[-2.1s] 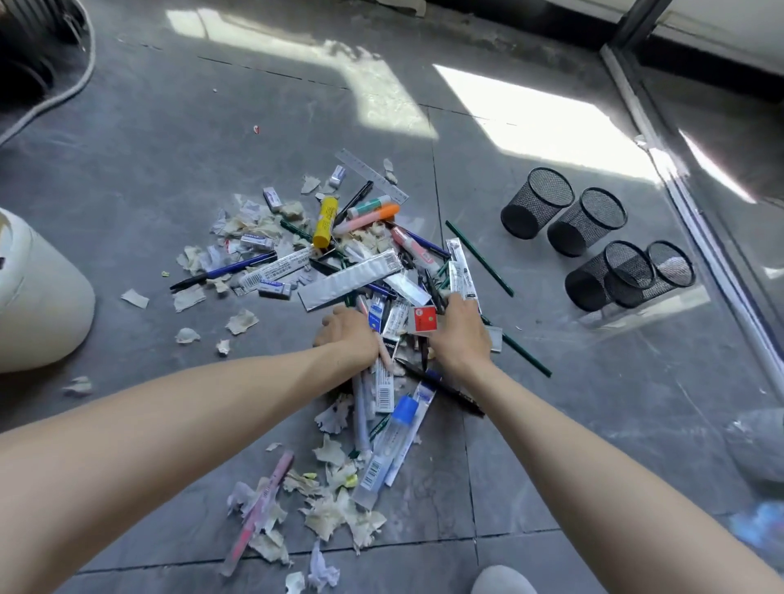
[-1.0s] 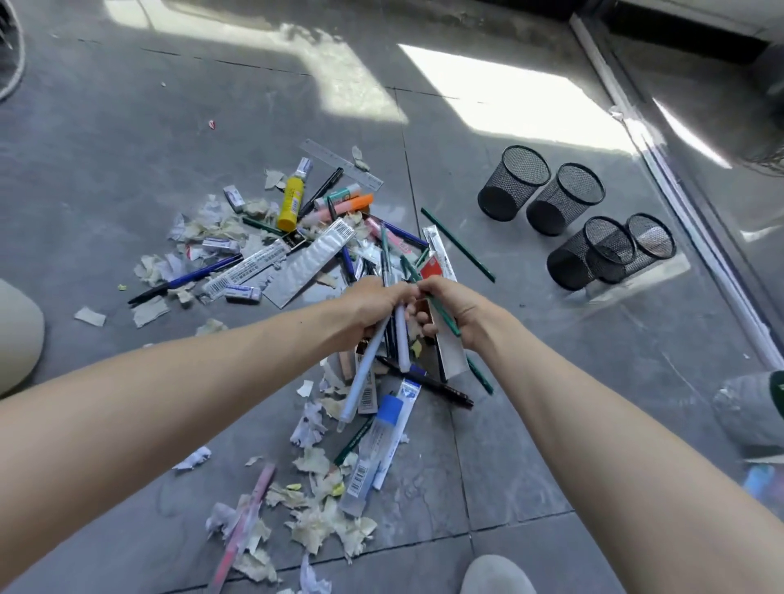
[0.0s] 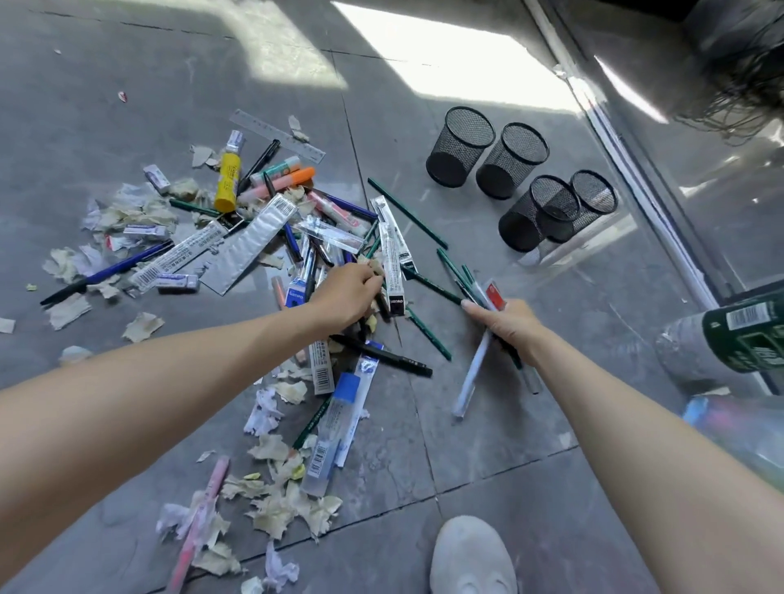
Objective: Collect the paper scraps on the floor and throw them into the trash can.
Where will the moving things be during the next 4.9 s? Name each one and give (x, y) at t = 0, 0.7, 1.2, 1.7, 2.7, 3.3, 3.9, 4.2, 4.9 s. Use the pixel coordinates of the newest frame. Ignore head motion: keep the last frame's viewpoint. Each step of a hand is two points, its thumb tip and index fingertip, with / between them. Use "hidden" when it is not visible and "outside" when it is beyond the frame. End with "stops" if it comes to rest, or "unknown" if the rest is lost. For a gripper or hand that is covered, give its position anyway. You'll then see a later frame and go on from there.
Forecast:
clear glue bottle with blue cap: (331, 435) (331, 435) (332, 437) (370, 393) (457, 377) stops
blue and white refill packet: (355, 407) (355, 407) (355, 407) (384, 371) (430, 357) stops
black marker pen: (383, 355) (357, 348) (451, 354) (426, 404) stops
white refill pack with red top: (512, 337) (490, 353) stops
narrow barcode refill packet: (321, 365) (321, 365) (321, 365) (321, 365) (321, 365) (321, 365) (311, 356) (337, 343) (404, 292)
peach pen: hidden hidden (266, 337) (266, 337) (266, 337) (266, 337) (276, 330) (285, 310) (309, 292)
left hand: (376, 275)/(367, 300) (315, 322)/(313, 317) (367, 389)/(335, 387) (380, 332)/(362, 353) (372, 304)/(371, 324) (269, 372)/(264, 351) (288, 368)/(290, 326) (317, 347)/(324, 319) (361, 323)/(373, 298)
right hand: (463, 303)/(485, 318) (357, 356)/(379, 343) (442, 336)/(459, 344) (390, 331)/(388, 337) (364, 393)/(379, 362) (298, 410)/(305, 374) (327, 372)/(333, 352) (351, 349)/(347, 342) (438, 334)/(428, 330)

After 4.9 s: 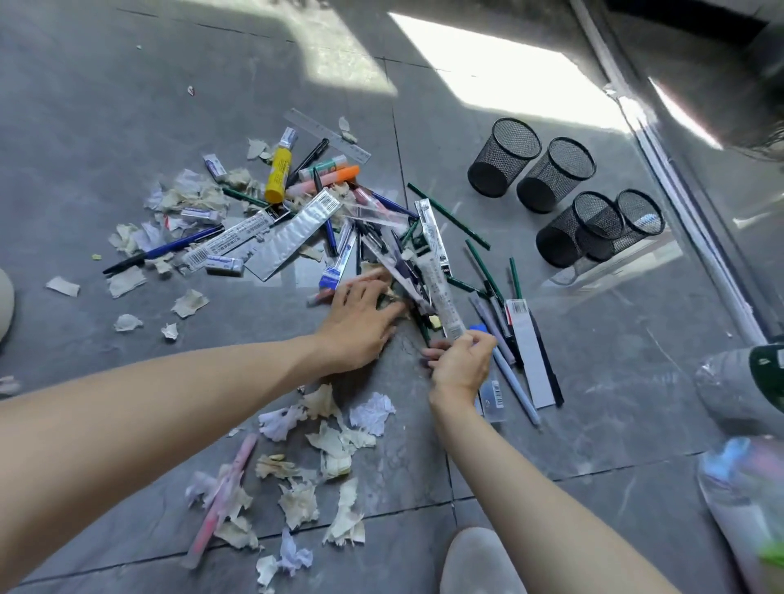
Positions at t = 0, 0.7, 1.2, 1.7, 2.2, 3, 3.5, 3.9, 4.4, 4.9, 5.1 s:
heap of torn paper scraps: (321, 465) (321, 465) (321, 465) (290, 495) (284, 497) (297, 489) (311, 471) (301, 478) (279, 489) (284, 479) (295, 454)
pink pen: (220, 500) (220, 500) (220, 500) (220, 500) (196, 515) (279, 355) (439, 336) (437, 364) stops
narrow barcode refill packet: (440, 294) (466, 273) stops
left hand: (393, 321)/(406, 299) (360, 392)/(354, 389) (323, 365)/(324, 341) (257, 432)/(239, 423) (245, 450)/(216, 441) (278, 321)/(272, 328) (274, 384)/(276, 340) (277, 424)/(288, 371) (103, 399)/(75, 363) outside/(320, 510) (308, 517)/(327, 449)
right hand: (468, 340)/(460, 334) (433, 323)/(444, 314) (404, 353)/(404, 355) (319, 415)/(322, 388) (284, 389)/(288, 374) (279, 367)/(273, 376) (453, 360)/(457, 328) (315, 392)/(322, 355) (246, 402)/(258, 373) (293, 422)/(297, 394) (324, 401)/(328, 375)

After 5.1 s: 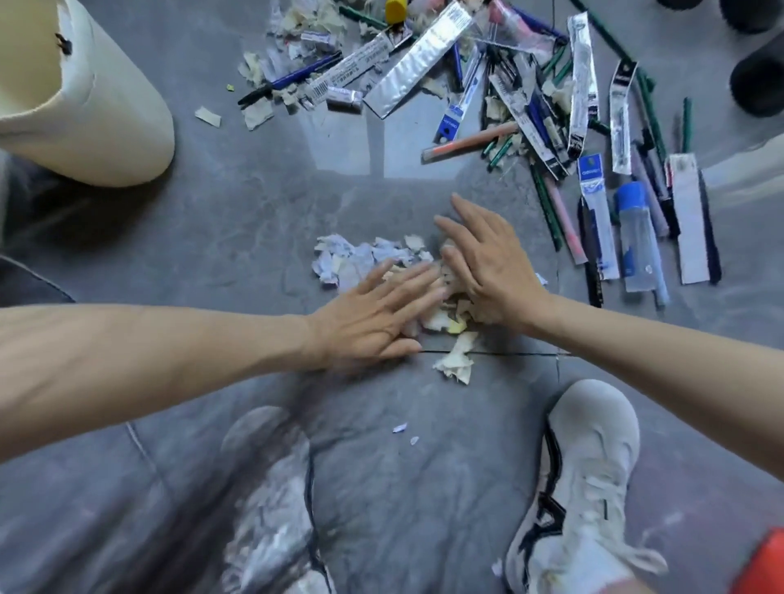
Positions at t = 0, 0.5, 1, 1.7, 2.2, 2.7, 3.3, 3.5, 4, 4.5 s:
heap of torn paper scraps: (410, 288) (419, 279) (414, 278) (418, 248) (404, 266) (425, 235) (398, 212) (296, 69) outside (24, 98)
left hand: (422, 338)/(440, 286) (411, 330)/(463, 311) (372, 306)/(383, 237) (423, 197)/(424, 164) (393, 240)/(386, 206) (422, 215)/(423, 206) (401, 128)/(418, 140) (293, 8)/outside outside outside
right hand: (442, 240)/(443, 220) (508, 266)/(532, 224) (445, 377)/(431, 303) (449, 218)/(456, 184) (417, 244)/(407, 222) (437, 224)/(434, 204) (397, 130)/(401, 135) (304, 31)/(333, 5) outside outside

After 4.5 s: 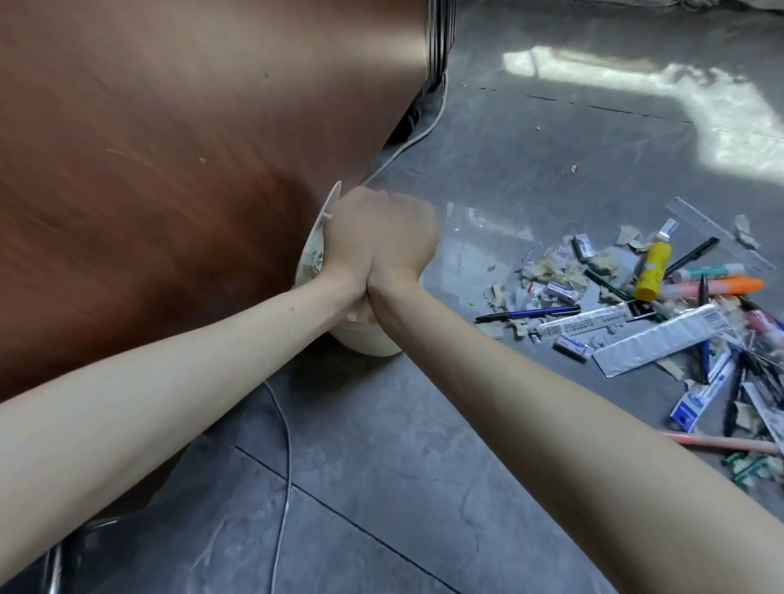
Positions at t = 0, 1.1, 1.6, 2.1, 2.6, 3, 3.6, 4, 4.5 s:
dark blue pen: (528, 314) (528, 314) (528, 314) (528, 314) (528, 314) (528, 314) (561, 289) (631, 328) (721, 338)
long barcode refill packet: (586, 322) (586, 322) (586, 322) (586, 322) (586, 322) (586, 322) (586, 322) (604, 321) (629, 321)
left hand: (383, 203)/(394, 215) (363, 248)/(377, 229) (430, 296)/(457, 273) (514, 391)/(503, 345) (568, 432)/(578, 389) (507, 321)/(510, 303) (531, 309)/(531, 290) (619, 347)/(624, 331) (590, 315)/(589, 313)
right hand: (403, 210)/(390, 201) (390, 245)/(377, 200) (505, 300)/(487, 269) (584, 417)/(562, 384) (673, 475)/(658, 450) (658, 405)/(642, 382) (583, 335)/(595, 339) (629, 297)/(616, 309) (664, 339)/(694, 357)

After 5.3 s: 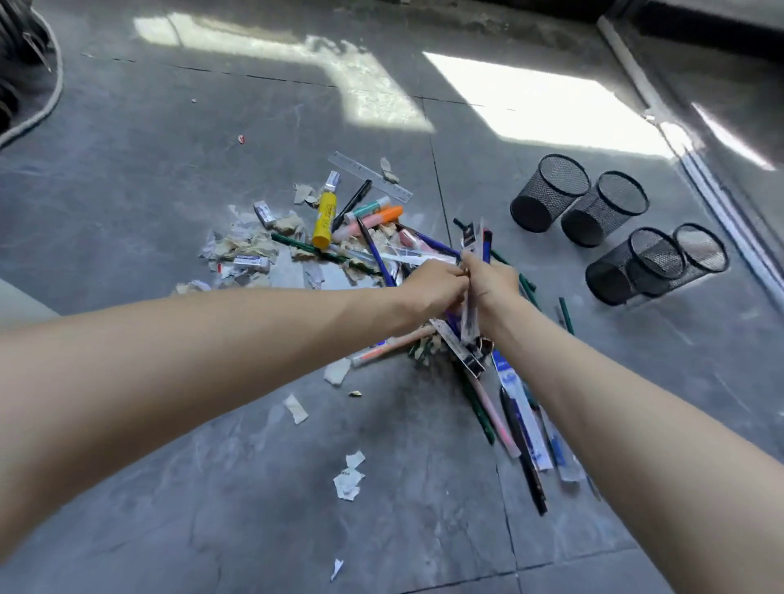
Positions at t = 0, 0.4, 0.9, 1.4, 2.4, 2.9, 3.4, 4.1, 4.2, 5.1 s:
heap of torn paper scraps: (239, 245) (239, 245) (239, 245) (264, 272) (263, 300) (295, 306) stops
dark blue pen: (486, 251) (510, 328) (511, 332) stops
long barcode refill packet: (468, 269) (511, 306) (518, 309) (525, 312) stops
wide silver refill pack: (472, 288) (509, 373) (504, 350) (500, 328) stops
yellow glue stick: (325, 219) (325, 219) (325, 219) (325, 219) (325, 219) (325, 219) (325, 219) (351, 212) (351, 213) (328, 230)
orange highlighter: (369, 222) (369, 222) (369, 222) (369, 222) (369, 222) (369, 222) (369, 222) (382, 210) (385, 207) (361, 231)
green and white glue stick: (366, 209) (366, 209) (366, 209) (366, 209) (366, 209) (366, 209) (366, 209) (366, 209) (366, 209) (355, 221)
clear plastic ruler: (371, 178) (371, 178) (371, 178) (371, 178) (371, 178) (371, 178) (371, 178) (371, 178) (371, 178) (361, 161)
left hand: (460, 287)/(473, 297) (422, 303)/(432, 303) (332, 273)/(346, 267) (266, 251)/(249, 220) (230, 248)/(252, 208) (270, 240)/(268, 232) (374, 249)/(363, 216) (335, 227)/(346, 228) (315, 220)/(322, 211) (294, 203)/(305, 162)
right hand: (456, 256)/(460, 267) (499, 344)/(511, 332) (476, 283)/(488, 278) (305, 292)/(297, 280) (302, 296)/(290, 270) (340, 258)/(333, 248) (398, 251)/(402, 245) (400, 223)/(405, 201) (387, 205)/(391, 187) (369, 185)/(370, 198)

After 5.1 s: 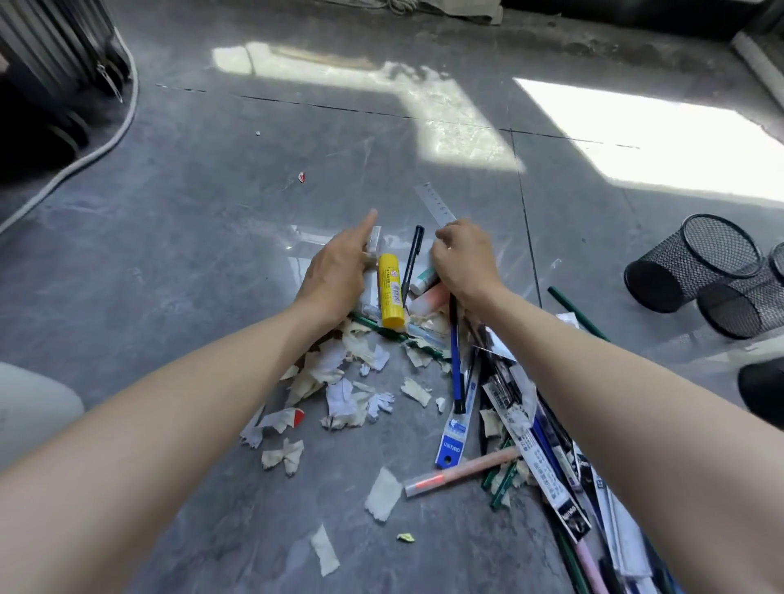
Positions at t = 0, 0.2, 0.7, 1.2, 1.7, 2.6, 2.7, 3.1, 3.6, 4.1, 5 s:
heap of torn paper scraps: (337, 382) (337, 382) (346, 407) (333, 439) (314, 542) outside outside outside outside outside outside
peach pen: (462, 470) (462, 470) (462, 470) (462, 470) (462, 470) (462, 470) (462, 470) (462, 470) (462, 470) (462, 470) (435, 484)
yellow glue stick: (391, 291) (387, 293) (430, 282) (420, 315) stops
orange highlighter: (431, 299) (466, 275) (484, 261) (477, 279) stops
green and white glue stick: (424, 282) (428, 273) (442, 249) (441, 262) stops
black pen with clip: (412, 261) (416, 258) (425, 251) (430, 276) stops
clear plastic ruler: (439, 211) (449, 224) stops
green pencil: (394, 334) (394, 334) (394, 334) (394, 334) (320, 516) (416, 464) (465, 453) (569, 409) (593, 454) stops
left hand: (354, 258)/(372, 211) (332, 266)/(344, 252) (326, 343)/(366, 315) (318, 373)/(325, 356) (313, 430)/(323, 398) (346, 422)/(350, 426) (338, 413)/(349, 392) (365, 434)/(376, 386) (400, 398)/(415, 380) (397, 425)/(429, 392) (363, 477)/(376, 419)
right hand: (446, 241)/(445, 254) (356, 253)/(385, 263) (429, 299)/(435, 294) (379, 377)/(401, 364) (357, 430)/(351, 413) (434, 367)/(410, 415) (467, 358)/(428, 395) (559, 451)/(570, 389) (514, 430)/(509, 399) (505, 432)/(493, 422) (482, 506)/(460, 479)

